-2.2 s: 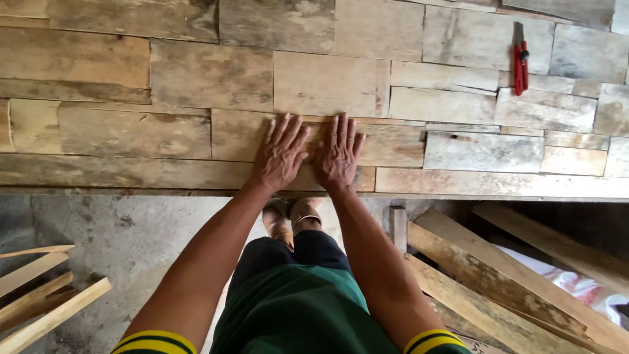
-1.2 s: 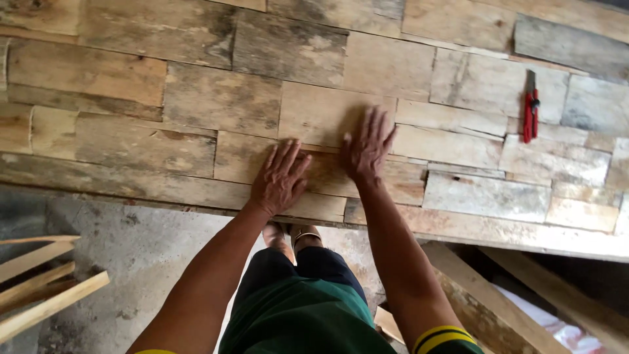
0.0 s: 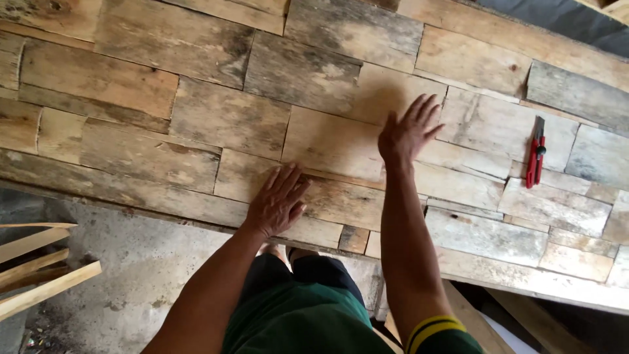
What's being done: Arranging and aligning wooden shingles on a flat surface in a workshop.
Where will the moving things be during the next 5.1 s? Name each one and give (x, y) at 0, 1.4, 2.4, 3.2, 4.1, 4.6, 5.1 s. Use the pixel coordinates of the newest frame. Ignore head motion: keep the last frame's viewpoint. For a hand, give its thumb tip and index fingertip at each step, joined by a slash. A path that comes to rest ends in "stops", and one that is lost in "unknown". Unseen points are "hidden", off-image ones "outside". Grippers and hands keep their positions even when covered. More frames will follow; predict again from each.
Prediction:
left hand: (306, 205)/(311, 176) (285, 187)/(280, 155) (264, 177)/(244, 143) (227, 63)/(222, 65) (255, 56)/(223, 17) (235, 65)/(213, 23) (213, 61)/(179, 21)
right hand: (389, 111)/(421, 94) (283, 166)/(295, 138) (278, 169)/(285, 140) stops

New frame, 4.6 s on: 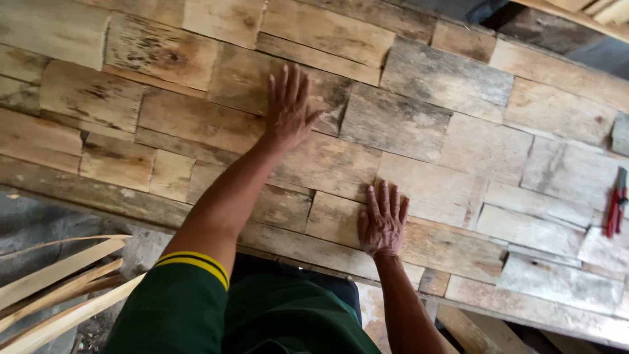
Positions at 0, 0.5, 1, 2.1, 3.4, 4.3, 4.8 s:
left hand: (326, 115)/(308, 74) (304, 108)/(275, 70) (280, 187)/(283, 143) (301, 109)/(278, 68) (291, 251)/(280, 218) (262, 197)/(258, 194) (284, 280)/(274, 270)
right hand: (363, 211)/(369, 185) (363, 213)/(371, 186) (363, 213)/(377, 187) (362, 216)/(373, 189) (344, 229)/(359, 206) (307, 236)/(316, 210) (307, 235)/(314, 209)

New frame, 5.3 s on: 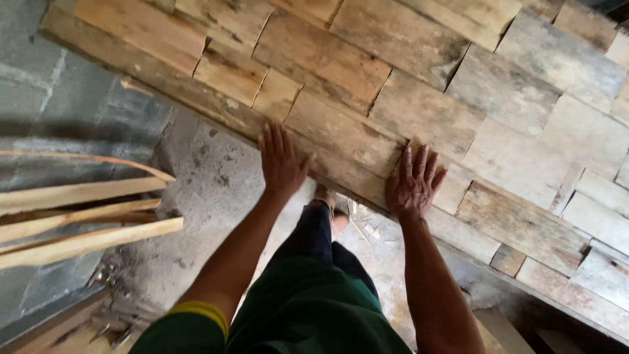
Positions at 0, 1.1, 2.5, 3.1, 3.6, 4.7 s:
left hand: (315, 153)/(284, 125) (309, 171)/(303, 132) (256, 158)/(234, 118) (228, 124)/(201, 89) (170, 76)/(136, 54) (251, 27)/outside
right hand: (394, 173)/(408, 149) (371, 190)/(402, 180) (312, 187)/(342, 168) (310, 186)/(342, 169) (313, 178)/(347, 167) (298, 55)/(304, 41)

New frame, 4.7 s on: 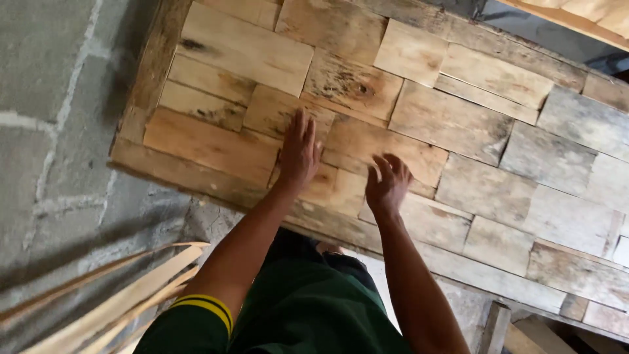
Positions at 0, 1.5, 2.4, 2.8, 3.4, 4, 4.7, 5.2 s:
left hand: (320, 142)/(312, 116) (327, 97)/(329, 77) (323, 100)/(329, 80) (308, 59)/(303, 32) (309, 59)/(303, 32) (310, 58)/(304, 31) (319, 60)/(305, 28) (326, 67)/(305, 27)
right hand: (371, 167)/(377, 155) (353, 100)/(383, 78) (330, 77)/(348, 50) (312, 65)/(326, 33) (341, 31)/outside (316, 87)/(335, 53) (344, 110)/(371, 92) (323, 112)/(352, 89)

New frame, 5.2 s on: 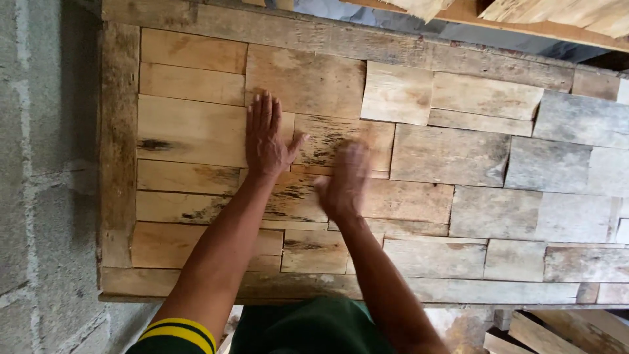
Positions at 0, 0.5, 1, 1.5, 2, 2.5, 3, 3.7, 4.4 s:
left hand: (307, 133)/(272, 96) (308, 133)/(273, 96) (306, 130)/(271, 93) (291, 123)/(262, 92) (220, 116)/(183, 89) (243, 126)/(201, 91) (281, 80)/(251, 37) (147, 61)/(100, 35) (143, 188)/(92, 171)
right hand: (315, 177)/(340, 145) (291, 188)/(307, 145) (349, 148)/(375, 125) (306, 121)/(320, 85) (312, 120)/(325, 83) (310, 117)/(325, 81) (309, 115)/(324, 80) (308, 110)/(324, 75) (313, 107)/(325, 69)

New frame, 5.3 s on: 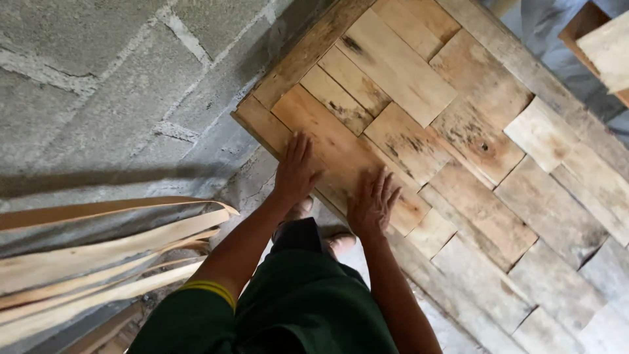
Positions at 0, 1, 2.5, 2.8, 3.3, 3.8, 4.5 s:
small tan wooden shingle with dark streak: (405, 208) (405, 208) (405, 208) (405, 208) (405, 208) (393, 205) (392, 201)
left hand: (327, 171)/(309, 138) (281, 123)/(257, 87) (363, 123)/(374, 93) (338, 155)/(346, 122) (332, 167)/(341, 140) (331, 168)/(340, 141) (363, 184)/(380, 160)
right hand: (349, 195)/(370, 169) (338, 191)/(358, 166) (337, 189)/(360, 164) (349, 193)/(378, 176) (326, 192)/(357, 172) (357, 218)/(389, 212) (368, 210)/(405, 217)

